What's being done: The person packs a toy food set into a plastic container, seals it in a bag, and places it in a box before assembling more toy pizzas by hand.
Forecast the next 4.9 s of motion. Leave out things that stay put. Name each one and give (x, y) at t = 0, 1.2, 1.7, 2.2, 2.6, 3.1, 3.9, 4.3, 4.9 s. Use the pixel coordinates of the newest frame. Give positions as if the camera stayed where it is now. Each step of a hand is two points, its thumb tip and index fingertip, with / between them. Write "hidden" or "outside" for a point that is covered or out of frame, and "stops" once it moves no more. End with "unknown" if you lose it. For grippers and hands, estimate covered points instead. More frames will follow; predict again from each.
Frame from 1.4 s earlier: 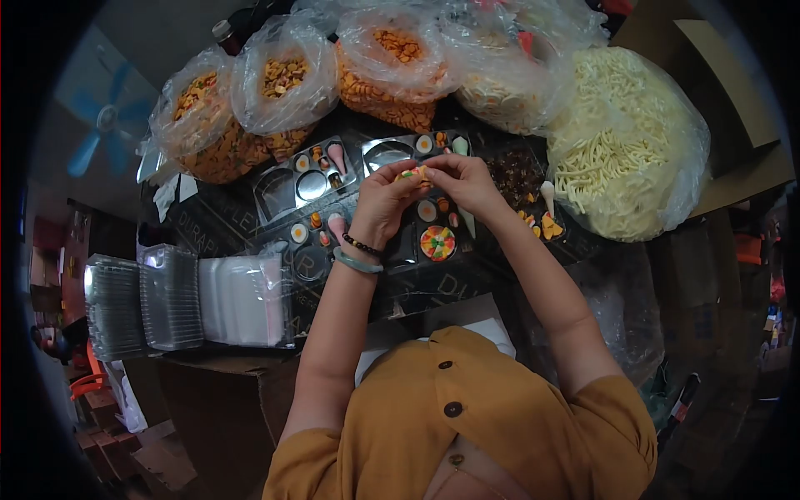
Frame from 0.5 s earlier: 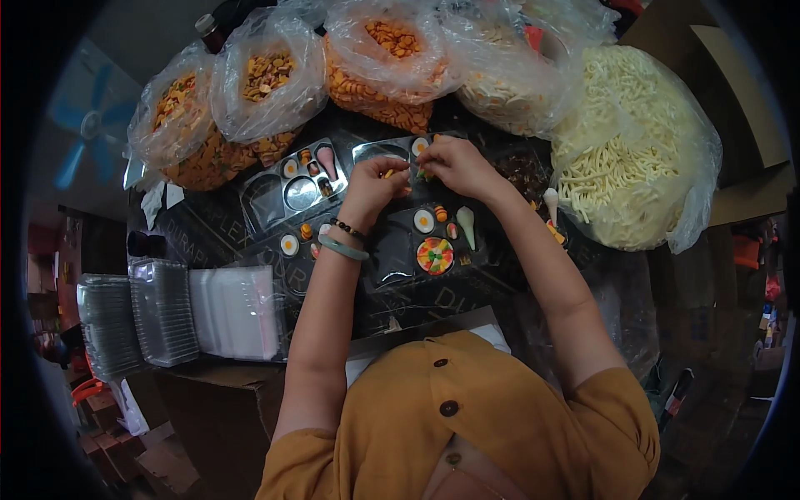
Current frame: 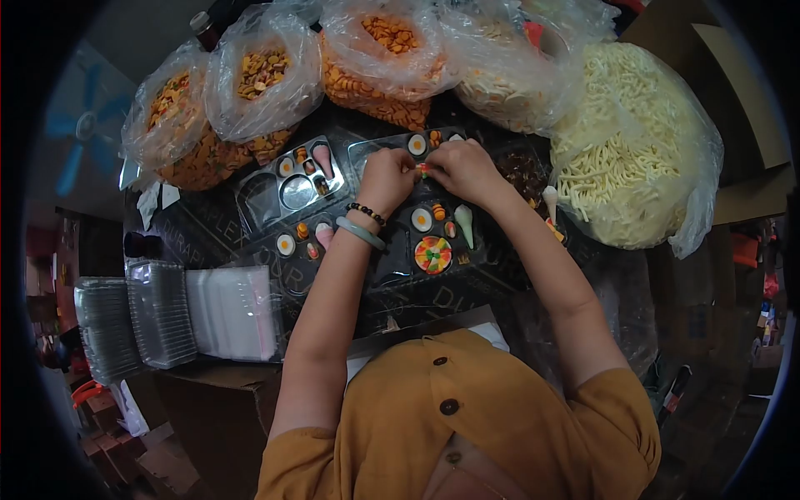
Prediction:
toy pizza slice: hidden (411, 164) (430, 167) (429, 167) hidden hidden hidden (432, 169) (432, 169)
toy pizza slice: hidden hidden hidden hidden hidden hidden (418, 172) (432, 185) (432, 185)
left hand: (417, 176)/(413, 169) (397, 149)/(401, 151) (402, 164)/(404, 161) (401, 181)/(402, 156) (408, 185)/(410, 154) (402, 180)/(403, 173) (416, 187)/(414, 148) (415, 185)/(409, 178) (418, 182)/(413, 177)
right hand: (433, 173)/(433, 168) (422, 164)/(416, 158) (442, 174)/(434, 170) (438, 171)/(439, 170) (420, 178)/(416, 171) (431, 187)/(424, 182) (425, 179)/(421, 171) (447, 176)/(446, 170) (439, 187)/(442, 183)

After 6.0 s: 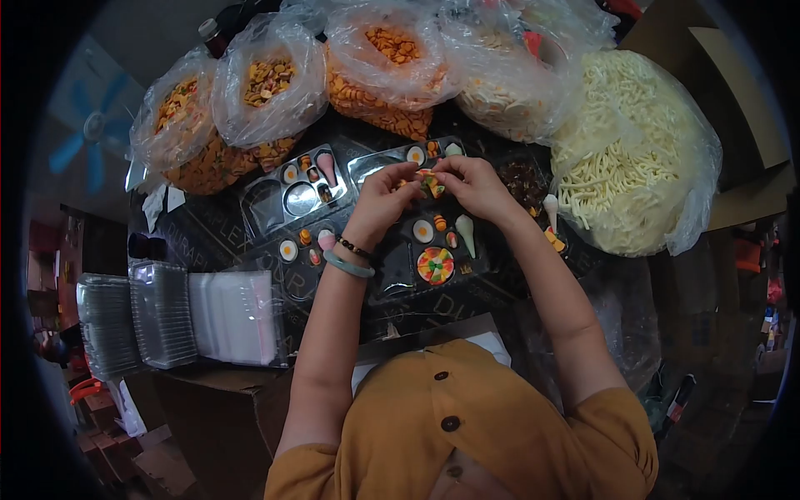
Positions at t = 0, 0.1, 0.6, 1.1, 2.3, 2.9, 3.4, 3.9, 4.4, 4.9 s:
handful of toy pizza slices: hidden hidden hidden hidden (378, 228) (319, 311) (265, 257) (270, 235) (275, 215) (281, 197)
toy pizza slice: (424, 174) (422, 179) (425, 193) (423, 193) (423, 193) hidden hidden hidden hidden hidden
toy pizza slice: hidden hidden hidden hidden hidden (327, 305) (302, 195) stops
left hand: (415, 186)/(412, 159) (413, 185)/(415, 176) (412, 188)/(409, 183) (421, 191)/(416, 180) (385, 232)/(381, 216) (326, 316)/(318, 303) (263, 264)/(264, 248) (290, 203)/(288, 199) (291, 201)/(292, 197) (282, 198)/(278, 177)
right hand: (438, 177)/(435, 174) (433, 185)/(430, 179) (433, 195)/(439, 192) (446, 189)/(445, 185) (470, 241)/(466, 226) (339, 308)/(338, 298) (306, 188)/(308, 185) (310, 196)/(314, 191) (307, 195)/(314, 189) (291, 189)/(294, 182)

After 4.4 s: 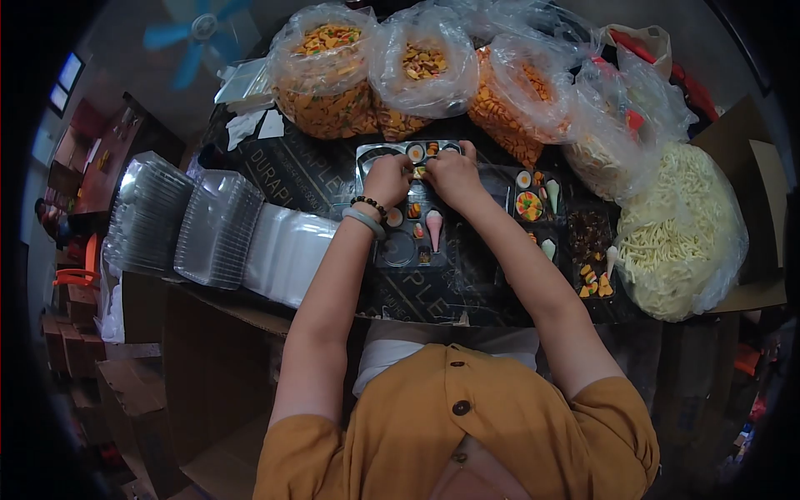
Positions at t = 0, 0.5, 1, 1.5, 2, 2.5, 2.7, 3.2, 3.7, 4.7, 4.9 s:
handful of toy pizza slices: hidden hidden hidden hidden hidden hidden hidden (397, 156) (386, 204) (378, 177) (380, 176)
toy pizza slice: hidden hidden hidden hidden hidden hidden hidden (402, 132) (439, 167) (413, 168) (417, 171)
left hand: (408, 175)/(409, 172) (410, 168)/(408, 149) (404, 182)/(403, 159) (406, 185)/(408, 176) (330, 33)/(331, 17) (329, 48)/(331, 41) (326, 30)/(331, 23) (405, 139)/(414, 124) (391, 177)/(397, 176) (393, 171)/(394, 160) (402, 164)/(394, 166)
right hand: (426, 176)/(433, 173) (424, 164)/(426, 159) (429, 169)/(431, 168) (429, 175)/(432, 173) (470, 207)/(472, 201) (492, 234)/(493, 227) (485, 237)/(485, 230) (448, 171)/(443, 160) (442, 163)/(439, 160) (417, 168)/(416, 171) (425, 168)/(422, 166)

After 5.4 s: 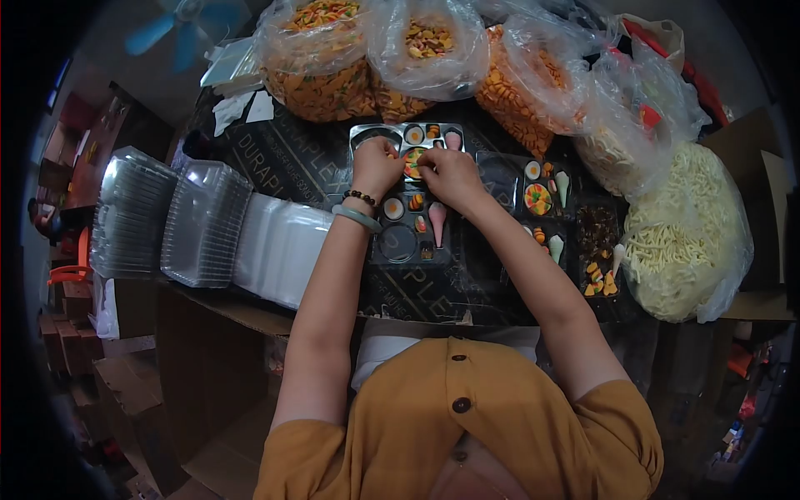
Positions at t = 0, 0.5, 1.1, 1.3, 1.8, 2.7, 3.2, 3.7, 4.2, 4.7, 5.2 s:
handful of toy pizza slices: (386, 160) (391, 156) hidden hidden hidden hidden (386, 213) (351, 251) (357, 247) (363, 253) hidden
toy pizza slice: hidden hidden hidden hidden hidden hidden (396, 209) (386, 244) (389, 248) (393, 242) (397, 236)
left hand: (401, 161)/(391, 160) (387, 136)/(399, 134) (400, 154)/(399, 152) (407, 159)/(393, 161) (409, 171)/(395, 163) (405, 167)/(401, 161) (402, 211)/(395, 181) (369, 245)/(367, 224) (369, 245)/(369, 226) (375, 252)/(345, 208) (383, 233)/(379, 225)
right hand: (421, 169)/(421, 165) (403, 164)/(403, 150) (430, 155)/(429, 149) (434, 165)/(428, 159) (432, 164)/(430, 157) (428, 169)/(425, 161) (407, 210)/(405, 207) (411, 234)/(399, 235) (396, 252)/(396, 245) (387, 246)/(386, 241) (407, 225)/(406, 220)

